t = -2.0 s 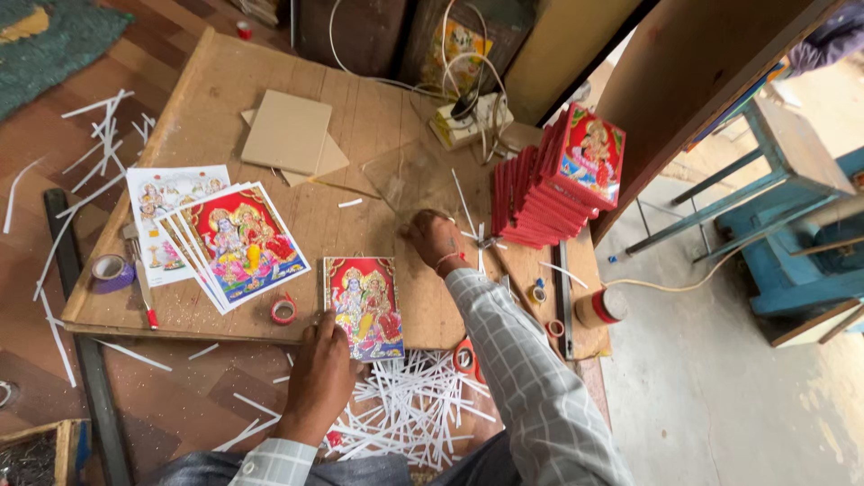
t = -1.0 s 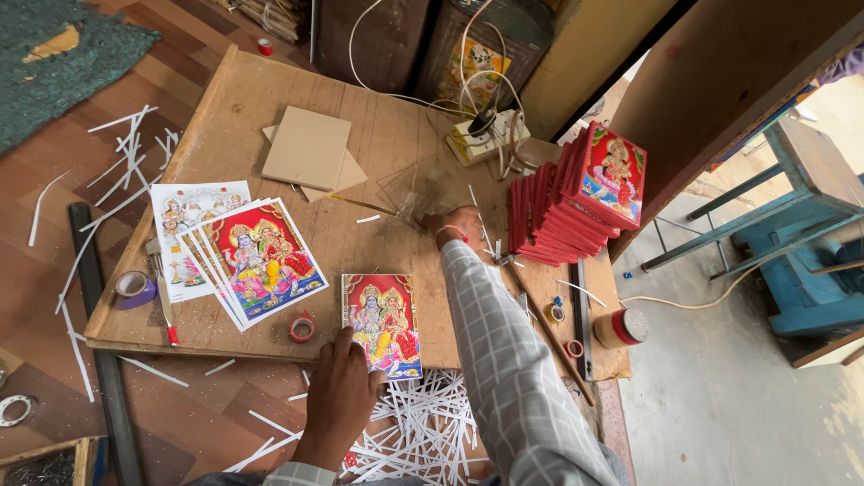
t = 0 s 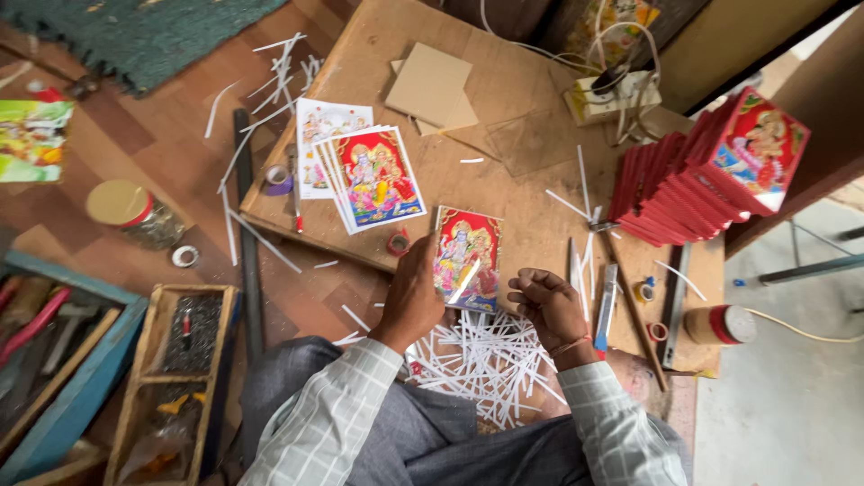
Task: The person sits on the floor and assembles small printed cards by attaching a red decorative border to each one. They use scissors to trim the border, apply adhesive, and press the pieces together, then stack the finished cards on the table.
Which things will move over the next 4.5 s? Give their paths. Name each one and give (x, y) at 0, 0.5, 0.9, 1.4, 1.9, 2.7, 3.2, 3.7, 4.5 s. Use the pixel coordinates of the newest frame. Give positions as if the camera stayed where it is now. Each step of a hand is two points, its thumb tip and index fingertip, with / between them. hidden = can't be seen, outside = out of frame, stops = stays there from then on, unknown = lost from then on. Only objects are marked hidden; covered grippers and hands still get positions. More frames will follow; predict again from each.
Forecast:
red deity picture card with backing: (467, 258) (470, 259) (470, 258) (472, 262) (498, 253) (499, 258) (498, 270) (479, 292) (477, 277)
clear glass sheet: (483, 274) (470, 264) (470, 259) (473, 262) (499, 254) (499, 260) (499, 270) (479, 293) (477, 277)
orange-handled scissors: (574, 277) (574, 277) (574, 277) (574, 277) (574, 277) (574, 277) (574, 277) (574, 277) (590, 288)
left hand: (434, 282)/(434, 232) (447, 310)/(442, 259) (448, 307)/(443, 262) (454, 273)/(437, 251) (472, 261)/(470, 227) (494, 264)/(481, 245) (492, 274)/(478, 249) (455, 315)/(457, 316) (445, 289)/(444, 294)
right hand: (527, 282)/(523, 279) (505, 284)/(500, 280) (475, 302)/(497, 268) (495, 285)/(501, 271) (498, 277)/(512, 258) (496, 273)/(524, 239) (497, 294)/(496, 283) (484, 298)/(478, 297) (586, 317)/(574, 301)

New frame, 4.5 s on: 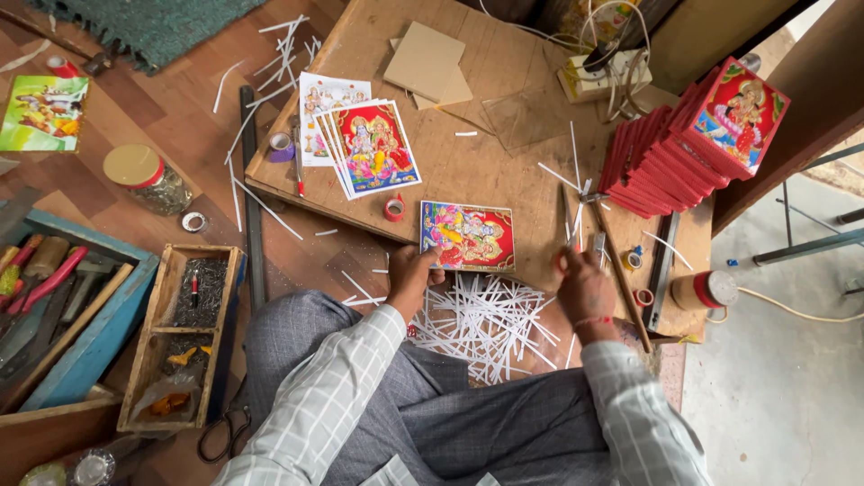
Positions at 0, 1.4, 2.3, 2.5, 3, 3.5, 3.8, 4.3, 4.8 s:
roll of red border tape: (394, 208) (394, 208) (394, 208) (394, 208) (394, 204) (429, 222) (464, 277) (470, 286) (484, 286)
left hand: (437, 247)/(436, 253) (439, 267)/(429, 252) (444, 270)/(433, 259) (443, 268)/(433, 258) (418, 232)/(402, 208) (433, 232)/(429, 228) (464, 291)/(465, 284) (469, 298)/(466, 294) (467, 303)/(447, 301)
right hand: (570, 274)/(559, 259) (494, 273)/(513, 239) (496, 277)/(513, 244) (496, 275)/(512, 244) (497, 273)/(514, 242) (502, 268)/(520, 239) (503, 281)/(489, 273) (495, 284)/(490, 280) (490, 286)/(490, 283)

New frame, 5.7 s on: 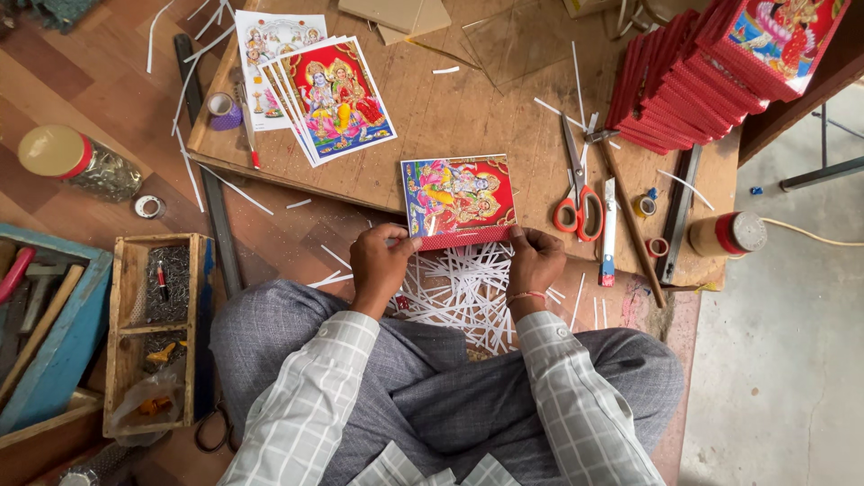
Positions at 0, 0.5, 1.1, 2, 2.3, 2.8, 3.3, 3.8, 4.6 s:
right hand: (517, 227)/(520, 232) (516, 226)/(523, 233) (514, 224)/(515, 228) (512, 223)/(515, 229) (512, 223)/(514, 229) (513, 224)/(515, 230) (512, 225)/(518, 231) (515, 224)/(521, 223) (492, 259)/(487, 224)

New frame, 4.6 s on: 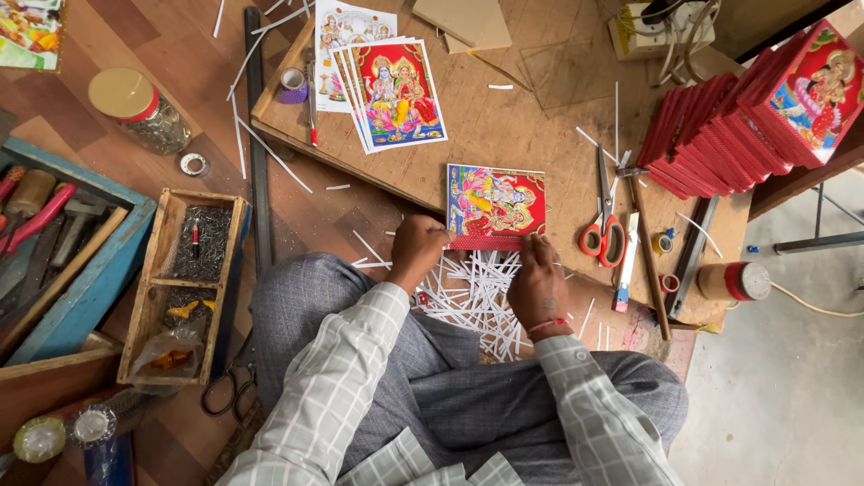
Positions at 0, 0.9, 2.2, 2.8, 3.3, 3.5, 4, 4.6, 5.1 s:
red deity picture card with backing: (495, 205) (497, 205) (500, 208) (515, 195) (516, 202) (519, 204) (501, 192) (506, 193) (489, 194)
clear glass sheet: (495, 205) (497, 205) (500, 208) (515, 195) (516, 202) (519, 204) (501, 192) (506, 193) (489, 194)
left hand: (454, 234)/(450, 240) (483, 234)/(476, 214) (480, 195)/(486, 174) (508, 193)/(490, 145) (490, 169)/(488, 177) (491, 167)/(490, 175) (494, 160)/(490, 172) (522, 172)/(521, 161) (501, 185)/(509, 176)
right hand: (527, 267)/(528, 233) (528, 236)/(538, 213) (483, 232)/(481, 235) (555, 227)/(557, 215) (555, 220)/(561, 214) (570, 207)/(573, 212) (543, 219)/(549, 198) (540, 201)/(539, 188) (543, 223)/(537, 205)

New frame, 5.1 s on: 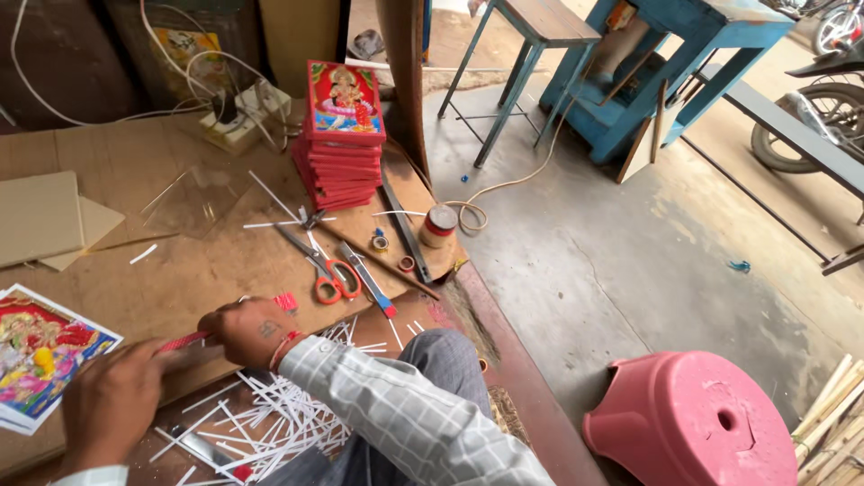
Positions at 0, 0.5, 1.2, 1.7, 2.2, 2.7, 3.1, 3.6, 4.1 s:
red deity picture card with backing: (189, 351) (226, 333) (175, 348) (183, 346) (202, 343) (179, 351) (204, 357) stops
clear glass sheet: (189, 351) (226, 333) (175, 348) (183, 346) (202, 343) (179, 351) (204, 357) stops
roll of red border tape: (285, 302) (281, 303) (275, 304) (287, 300) (289, 299) (288, 346) (287, 382) (271, 391) (257, 405)
left hand: (155, 355)/(160, 340) (207, 336)/(210, 316) (259, 311)/(253, 304) (261, 310)/(259, 304) (129, 367)/(133, 352) (123, 372)/(130, 365) (194, 396)/(195, 398) (204, 391)/(217, 389) (265, 440)/(252, 421)
right hand: (230, 342)/(211, 335) (248, 324)/(245, 283) (283, 291)/(274, 294) (268, 302)/(280, 278) (265, 303)/(271, 275) (246, 326)/(246, 329) (260, 353)/(260, 356) (260, 359)/(251, 365) (258, 357)/(251, 365)

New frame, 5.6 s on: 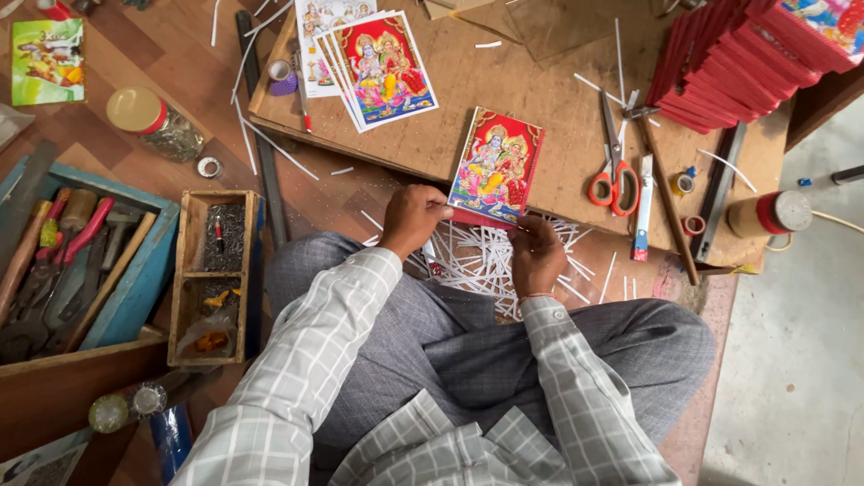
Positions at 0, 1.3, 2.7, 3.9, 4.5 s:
red deity picture card with backing: (497, 165) (497, 165) (499, 167) (507, 179) (538, 163)
clear glass sheet: (497, 165) (497, 165) (499, 167) (507, 179) (538, 163)
roll of red border tape: (521, 229) (519, 226) hidden hidden (609, 200)
left hand: (451, 210)/(445, 206) (452, 201)/(444, 203) (459, 209)/(458, 212) (480, 182)/(460, 146) (515, 127)/(513, 136)
right hand: (512, 234)/(520, 221) (515, 222)/(519, 222) (474, 211)/(477, 215) (565, 187)/(560, 184) (577, 172)/(581, 166)

